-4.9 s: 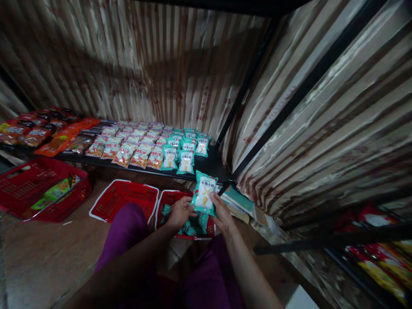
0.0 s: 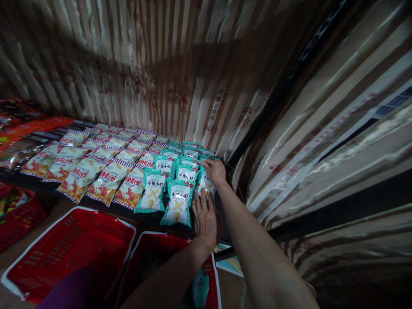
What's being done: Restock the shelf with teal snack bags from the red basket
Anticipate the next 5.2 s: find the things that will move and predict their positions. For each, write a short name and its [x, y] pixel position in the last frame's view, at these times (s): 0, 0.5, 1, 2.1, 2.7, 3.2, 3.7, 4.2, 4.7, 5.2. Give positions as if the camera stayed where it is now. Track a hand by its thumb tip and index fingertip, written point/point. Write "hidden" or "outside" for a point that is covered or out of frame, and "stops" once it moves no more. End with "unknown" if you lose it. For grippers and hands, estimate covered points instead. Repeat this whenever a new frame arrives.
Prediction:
left hand: [209, 209]/[211, 194] [207, 210]/[209, 194] [211, 210]/[207, 193] [207, 197]/[204, 184] [207, 197]/[203, 185] [207, 198]/[203, 185] [211, 206]/[217, 192] [211, 207]/[214, 191] stops
right hand: [203, 163]/[201, 164] [207, 162]/[206, 161] [223, 192]/[222, 184] [214, 186]/[217, 180] [213, 186]/[216, 179] [224, 177]/[221, 176] [221, 170]/[221, 172] [222, 166]/[219, 168] [223, 173]/[220, 173] [220, 175]/[215, 180]

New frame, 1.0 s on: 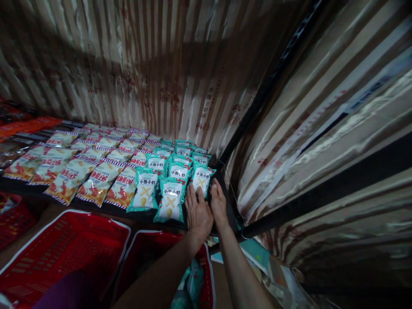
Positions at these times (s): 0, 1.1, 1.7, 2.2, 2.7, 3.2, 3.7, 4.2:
left hand: [204, 205]/[199, 189] [199, 192]/[196, 180] [199, 192]/[195, 181] [199, 194]/[195, 181] [203, 201]/[209, 187] [203, 202]/[206, 186] stops
right hand: [215, 187]/[214, 180] [206, 181]/[209, 176] [205, 182]/[208, 175] [215, 173]/[213, 173] [213, 166]/[213, 168] [214, 162]/[211, 164] [214, 169]/[212, 169] [211, 171]/[207, 176]

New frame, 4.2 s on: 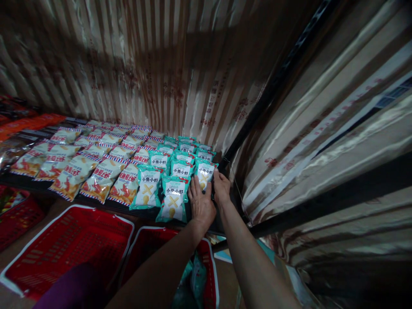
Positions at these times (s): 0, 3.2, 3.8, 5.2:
teal snack bag: [205, 174] [199, 186] stops
teal snack bag: hidden [162, 286] outside outside
left hand: [209, 198]/[210, 182] [157, 275]/[157, 268] outside/[158, 287] [135, 307]/outside
right hand: [216, 169]/[211, 173] [178, 267]/[179, 259] [191, 286]/[197, 284] outside/[179, 302]

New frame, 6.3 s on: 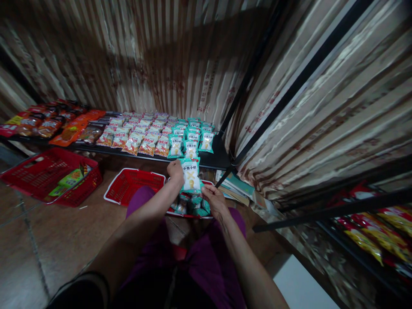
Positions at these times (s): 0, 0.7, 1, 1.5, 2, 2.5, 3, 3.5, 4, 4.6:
teal snack bag: [191, 175] [203, 171] [204, 171] [206, 179] [202, 179] [204, 182] [203, 184] [204, 186] [204, 187] [200, 185]
right hand: [201, 188]/[203, 187] [207, 186]/[210, 186] [216, 179]/[217, 176] [215, 167]/[215, 167] [216, 168]/[215, 166] [218, 172]/[216, 165] [217, 171]/[216, 171] [215, 170]/[215, 170] [213, 170]/[212, 170] [213, 173]/[214, 174]

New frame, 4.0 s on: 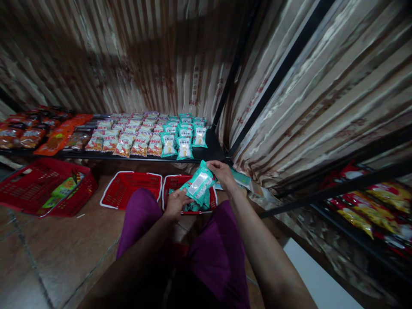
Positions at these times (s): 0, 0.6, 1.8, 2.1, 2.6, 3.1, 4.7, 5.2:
teal snack bag: [199, 183] [195, 181] [189, 171] [189, 175] [189, 181] [193, 181] [196, 185] [200, 182]
left hand: [188, 188]/[190, 192] [185, 189]/[187, 192] [191, 184]/[187, 179] [184, 166]/[180, 158] [186, 163]/[184, 161] [189, 162]/[188, 162] [191, 167]/[190, 167] [191, 169]/[190, 168]
right hand: [206, 165]/[206, 165] [207, 168]/[208, 169] [198, 185]/[200, 180] [199, 187]/[200, 181] [202, 190]/[204, 187] [208, 188]/[210, 188] [195, 196]/[201, 180] [207, 190]/[205, 182]

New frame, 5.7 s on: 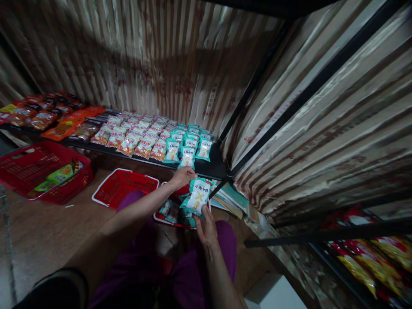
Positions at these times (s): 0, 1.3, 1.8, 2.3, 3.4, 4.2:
teal snack bag: [199, 197] [202, 192] [206, 190] [207, 188] [212, 158] [208, 156]
left hand: [198, 177]/[195, 177] [200, 195]/[196, 187] [205, 178]/[201, 174] [207, 170]/[204, 174] [212, 145]/[210, 143] [207, 168]/[209, 159]
right hand: [202, 206]/[199, 202] [210, 188]/[208, 188] [213, 186]/[212, 187] [214, 185]/[212, 185] [218, 155]/[218, 155] [213, 154]/[212, 154]

